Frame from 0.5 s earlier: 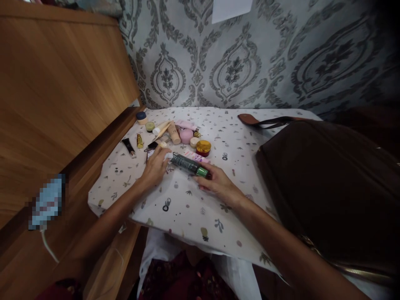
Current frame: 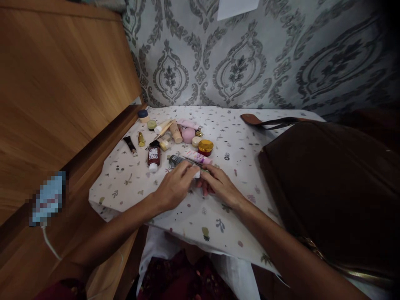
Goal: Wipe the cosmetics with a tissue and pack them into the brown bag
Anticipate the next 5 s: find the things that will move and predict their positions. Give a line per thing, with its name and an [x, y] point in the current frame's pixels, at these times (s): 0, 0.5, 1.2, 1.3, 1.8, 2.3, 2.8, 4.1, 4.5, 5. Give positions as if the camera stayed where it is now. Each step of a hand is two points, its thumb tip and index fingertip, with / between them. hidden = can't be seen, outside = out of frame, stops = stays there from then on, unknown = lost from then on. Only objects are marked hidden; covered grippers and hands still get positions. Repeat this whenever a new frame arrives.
white tissue: [196, 173] [174, 159] [176, 160] [188, 168] [177, 157] [176, 158] [188, 166] [171, 157] [194, 176] [162, 152]
left hand: [188, 175]/[198, 169] [173, 162]/[179, 156] [174, 162]/[181, 157] [183, 170]/[191, 164] [175, 160]/[181, 154] [172, 161]/[179, 155] [182, 169]/[192, 163] [171, 161]/[177, 155] [189, 179]/[198, 171] [170, 152]/[167, 145]

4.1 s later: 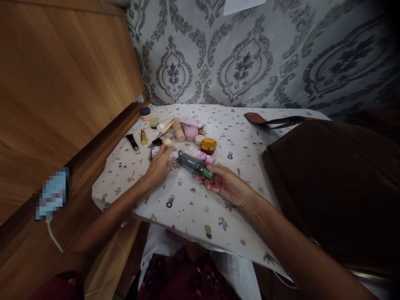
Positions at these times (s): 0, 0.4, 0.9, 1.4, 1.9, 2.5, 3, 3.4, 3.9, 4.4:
dark green bottle with green cap: [194, 165] [195, 162] [193, 158] [190, 156] [197, 170] [198, 172] [201, 177] [201, 170] [190, 183] hidden
white tissue: [174, 155] [197, 174] [165, 150] [181, 167] [180, 167] [192, 161] [202, 160] [185, 163] [202, 176] [289, 179]
left hand: [174, 159]/[180, 153] [192, 177]/[201, 170] [173, 150]/[170, 143] [190, 167]/[187, 157] [179, 169]/[188, 163] [194, 164]/[202, 153] [199, 163]/[213, 160] [193, 164]/[198, 155] [199, 177]/[204, 167] [301, 182]/[334, 178]
right hand: [201, 168]/[200, 169] [201, 166]/[202, 167] [207, 164]/[208, 169] [204, 166]/[200, 159] [203, 167]/[202, 160] [201, 170]/[199, 157] [193, 184]/[193, 173] [192, 180]/[196, 164] [189, 187]/[188, 172] unknown

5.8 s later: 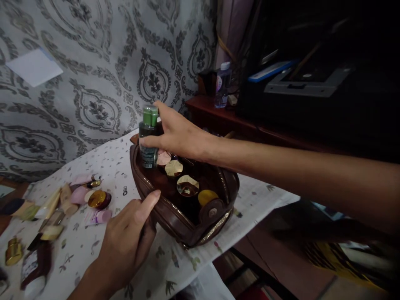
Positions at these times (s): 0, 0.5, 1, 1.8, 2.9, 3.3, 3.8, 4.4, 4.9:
dark green bottle with green cap: [149, 137] [148, 154] [151, 157] [150, 154] [164, 173] [165, 173] [151, 153] stops
left hand: [148, 216]/[162, 190] [148, 216]/[160, 190] [147, 217]/[159, 191] [149, 216]/[159, 188] [144, 221]/[158, 190] [143, 221]/[158, 188] [142, 221]/[158, 189] [145, 222]/[158, 189] [135, 233]/[126, 198]
right hand: [141, 142]/[145, 125] [149, 163]/[147, 152] [154, 168]/[145, 153] [154, 162]/[145, 155] [164, 175]/[157, 170] [165, 178]/[159, 175] [152, 159]/[145, 156] [156, 164]/[146, 159] [152, 161]/[143, 157]

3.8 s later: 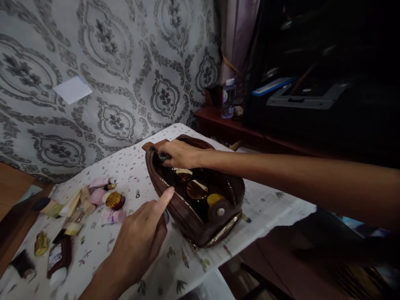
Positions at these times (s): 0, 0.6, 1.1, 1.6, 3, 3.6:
white tissue: hidden hidden hidden hidden [99, 231] [89, 233]
left hand: [158, 216]/[172, 187] [160, 216]/[173, 188] [152, 226]/[146, 193] [106, 239]/[113, 225] [95, 235]/[103, 224] [87, 235]/[94, 224]
right hand: [165, 164]/[159, 161] [168, 168]/[159, 163] [165, 166]/[157, 162] [92, 215]/[124, 198] [115, 224]/[113, 218] [111, 202]/[116, 193]

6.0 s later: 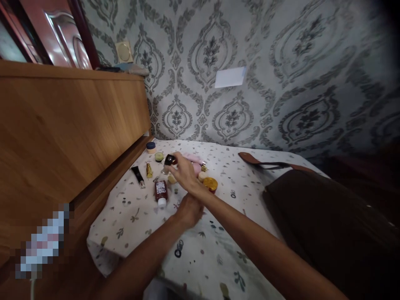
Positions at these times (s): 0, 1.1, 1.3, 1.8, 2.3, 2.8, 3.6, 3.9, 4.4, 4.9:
white tissue: hidden [200, 195] [200, 197] [206, 214] [205, 216] [205, 212] [204, 198] [204, 193] [200, 191] [199, 190]
glass foundation bottle with black cap: [168, 165] [224, 213] [227, 212] [226, 207] [223, 206] [219, 206] [220, 202] [217, 207] [212, 211] [215, 209]
right hand: [168, 165]/[169, 160] [235, 204]/[225, 199] [237, 202]/[230, 196] [236, 198]/[228, 193] [239, 193]/[231, 191] [229, 200]/[222, 196] [225, 199]/[217, 196] [220, 201]/[211, 196] [212, 209]/[205, 197] [216, 205]/[207, 196]

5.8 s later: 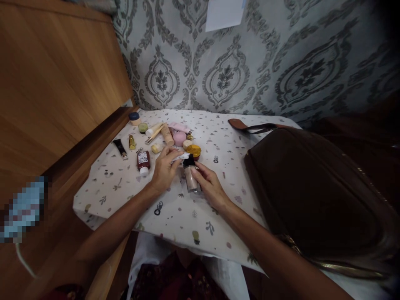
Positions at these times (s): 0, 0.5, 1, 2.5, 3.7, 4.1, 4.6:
white tissue: [181, 157] [193, 170] [204, 180] [203, 182] [185, 162] [203, 182] [200, 174]
glass foundation bottle with black cap: [191, 173] [196, 169] [206, 162] [205, 165] [194, 176] [203, 166] [198, 171]
left hand: [181, 158]/[186, 154] [189, 170]/[197, 167] [196, 180]/[204, 180] [198, 182]/[203, 183] [184, 163]/[188, 162] [198, 182]/[202, 184] [194, 174]/[199, 173]
right hand: [190, 168]/[185, 162] [197, 164]/[192, 162] [206, 158]/[200, 156] [206, 159]/[207, 160] [193, 168]/[192, 162] [204, 160]/[204, 158] [199, 162]/[198, 163]

